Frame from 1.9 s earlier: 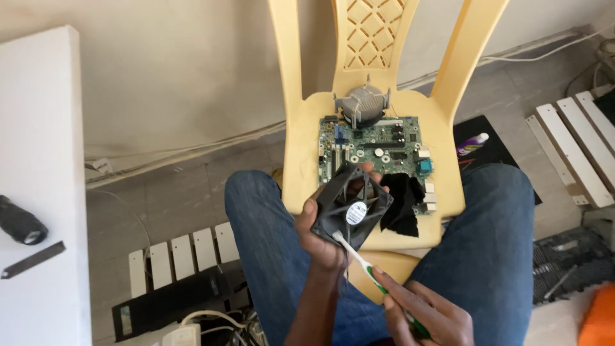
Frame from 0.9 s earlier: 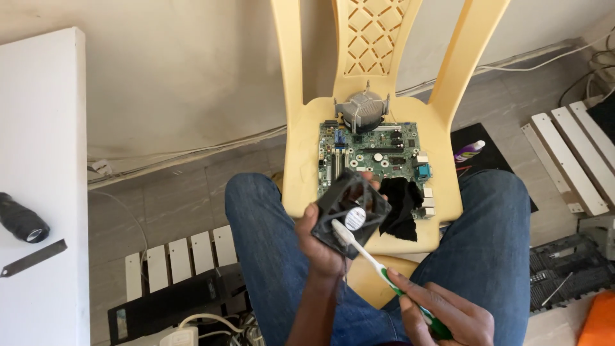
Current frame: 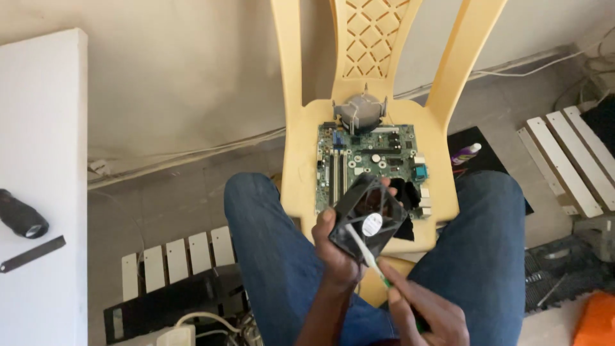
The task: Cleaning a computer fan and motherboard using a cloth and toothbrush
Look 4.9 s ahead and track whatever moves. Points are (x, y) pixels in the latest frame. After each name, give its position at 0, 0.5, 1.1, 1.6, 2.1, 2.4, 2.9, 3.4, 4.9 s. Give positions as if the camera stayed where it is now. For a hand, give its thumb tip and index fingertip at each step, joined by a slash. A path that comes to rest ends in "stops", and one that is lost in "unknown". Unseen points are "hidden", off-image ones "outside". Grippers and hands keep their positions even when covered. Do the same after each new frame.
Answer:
black computer fan: (368, 219) (344, 208) (350, 215) (354, 218) (338, 208) (334, 208) (358, 217) (370, 223) (335, 209)
green and white toothbrush: (384, 279) (376, 280) (375, 274) (376, 288) (378, 281) (373, 277) (373, 275) (375, 277) (372, 266)
left hand: (322, 207)/(370, 179) (302, 202)/(344, 174) (314, 205)/(354, 182) (319, 208)/(356, 179) (295, 196)/(340, 165) (289, 195)/(320, 199) (317, 203)/(347, 211) (326, 209)/(363, 214) (298, 198)/(337, 172)
right hand: (388, 293)/(374, 269) (394, 303)/(376, 279) (386, 289)/(376, 265) (389, 302)/(374, 276) (395, 298)/(378, 275) (388, 292)/(377, 269) (381, 292)/(370, 262) (382, 293)/(372, 263) (385, 283)/(372, 254)

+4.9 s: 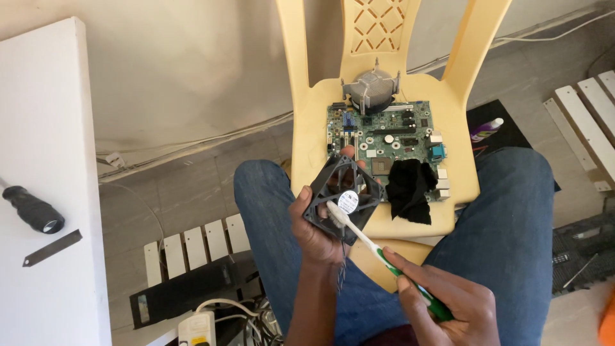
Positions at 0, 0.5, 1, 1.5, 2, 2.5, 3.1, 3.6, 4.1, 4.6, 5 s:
black computer fan: (344, 199) (343, 199) (347, 201) (349, 201) (348, 199) (356, 205) (352, 211) (358, 208) (337, 210) (359, 213) (345, 209)
green and white toothbrush: (385, 259) (389, 261) (387, 267) (387, 265) (383, 257) (383, 264) (374, 273) (382, 282) (388, 293) (381, 278) (385, 285)
left hand: (305, 189)/(345, 159) (308, 192)/(344, 164) (316, 197)/(326, 197) (311, 194)/(332, 192) (306, 193)/(328, 195) (316, 199)/(345, 178) (314, 208)/(352, 170) (319, 210)/(343, 210) (298, 207)/(335, 168) (317, 208)/(360, 171) (309, 206)/(353, 168)
right hand: (399, 277)/(385, 246) (406, 278)/(390, 251) (399, 282)/(383, 256) (400, 281)/(384, 254) (397, 275)/(382, 246) (392, 281)/(380, 251) (385, 292)/(375, 257) (391, 298)/(381, 264) (408, 310)/(385, 283) (392, 297)/(380, 263) (403, 304)/(386, 275)

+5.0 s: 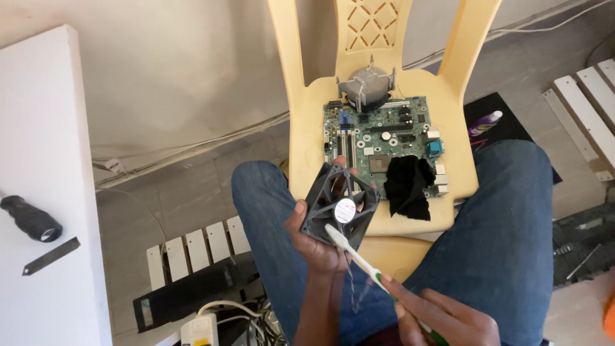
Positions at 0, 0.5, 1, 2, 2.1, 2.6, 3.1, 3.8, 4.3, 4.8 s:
black computer fan: (340, 207) (343, 207) (353, 211) (364, 213) (358, 207) (372, 215) (370, 214) (348, 212) (352, 211) (373, 218)
green and white toothbrush: (382, 282) (382, 281) (396, 282) (385, 276) (378, 282) (392, 269) (389, 278) (384, 287) (425, 291) (394, 280)
left hand: (304, 205)/(347, 165) (305, 204)/(349, 166) (310, 208)/(358, 167) (322, 206)/(360, 168) (321, 205)/(357, 167) (329, 206)/(367, 172) (322, 204)/(363, 167) (307, 206)/(344, 172) (312, 206)/(349, 172) (327, 206)/(371, 173)
right hand: (401, 300)/(383, 271) (399, 297)/(381, 269) (414, 300)/(394, 273) (389, 293)/(375, 258) (391, 300)/(376, 269) (394, 287)/(385, 252) (392, 300)/(380, 265) (395, 304)/(382, 270) (441, 305)/(418, 276) (408, 300)/(393, 267)

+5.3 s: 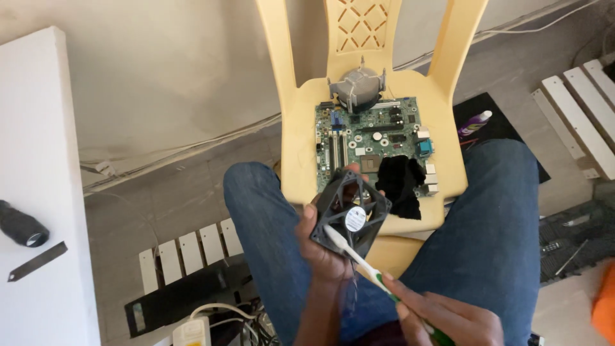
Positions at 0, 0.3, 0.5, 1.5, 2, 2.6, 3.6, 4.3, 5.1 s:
black computer fan: (351, 214) (359, 221) (338, 216) (346, 214) (332, 215) (356, 215) (321, 192) (335, 187) (335, 182)
green and white toothbrush: (382, 282) (382, 279) (394, 296) (395, 247) (399, 243) (369, 250) (451, 180) (433, 126) (433, 126)
black cloth: (400, 185) (400, 185) (400, 185) (400, 185) (400, 185) (400, 185) (400, 185) (400, 185) (384, 220)
left hand: (310, 206)/(351, 173) (314, 208)/(358, 177) (300, 205)/(345, 170) (302, 207)/(345, 173) (289, 200)/(343, 171) (293, 192)/(363, 171) (256, 176)/(327, 146) (275, 169)/(341, 146) (289, 170)/(347, 162)
right hand: (402, 303)/(385, 274) (394, 297)/(382, 269) (413, 308)/(389, 284) (403, 281)/(397, 253) (410, 264)/(409, 244) (390, 258)/(386, 239) (451, 198)/(461, 175) (412, 166)/(428, 158) (401, 192)/(406, 169)

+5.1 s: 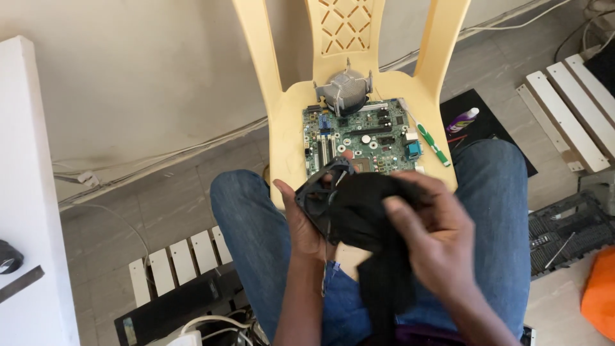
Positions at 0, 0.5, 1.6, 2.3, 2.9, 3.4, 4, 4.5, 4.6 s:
black computer fan: (325, 195) (357, 198) (347, 187) (368, 181) (349, 222) (349, 217) (342, 211) (350, 213) (344, 213)
black cloth: (377, 231) (341, 215) (353, 229) (371, 190) (389, 185) (378, 265) (368, 267) (380, 251) (371, 269)
left hand: (277, 184)/(337, 173) (321, 188)/(355, 192) (295, 182)/(347, 167) (345, 196)/(371, 175) (312, 199)/(366, 175) (308, 191)/(361, 169) (281, 205)/(325, 206) (296, 199)/(355, 168) (292, 200)/(341, 192)
right hand: (393, 204)/(397, 179) (346, 228)/(335, 210) (376, 231)/(379, 196) (343, 189)/(373, 219) (393, 135)/(400, 172) (390, 231)/(369, 214) (358, 266)/(350, 244) (400, 247)/(374, 239) (389, 253)/(361, 249)

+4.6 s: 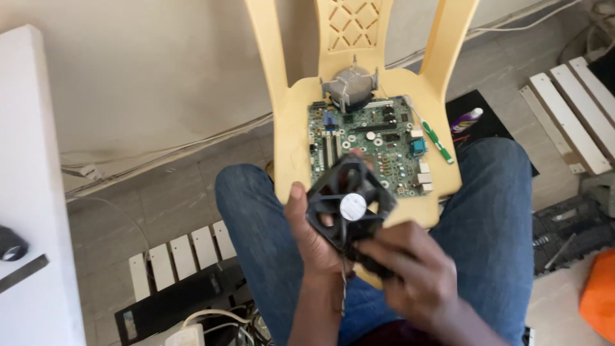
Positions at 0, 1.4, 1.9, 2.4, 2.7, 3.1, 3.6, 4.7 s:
black computer fan: (351, 204) (342, 201) (348, 219) (341, 208) (344, 214) (360, 208) (376, 207) (364, 238)
black cloth: (376, 259) (382, 238) (399, 232) (384, 253) (415, 221) (404, 242) (365, 246) (394, 198)
left hand: (299, 189)/(348, 183) (290, 196)/(330, 178) (317, 193)/(343, 186) (309, 175)/(344, 174) (310, 178)/(337, 164) (325, 192)/(362, 177) (327, 194)/(371, 182) (319, 213)/(354, 208)
right hand: (395, 243)/(367, 238) (393, 239)/(364, 234) (417, 237)/(389, 226) (411, 250)/(386, 242) (439, 228)/(418, 214) (398, 230)/(393, 219) (410, 239)/(382, 239) (412, 211)/(383, 204)

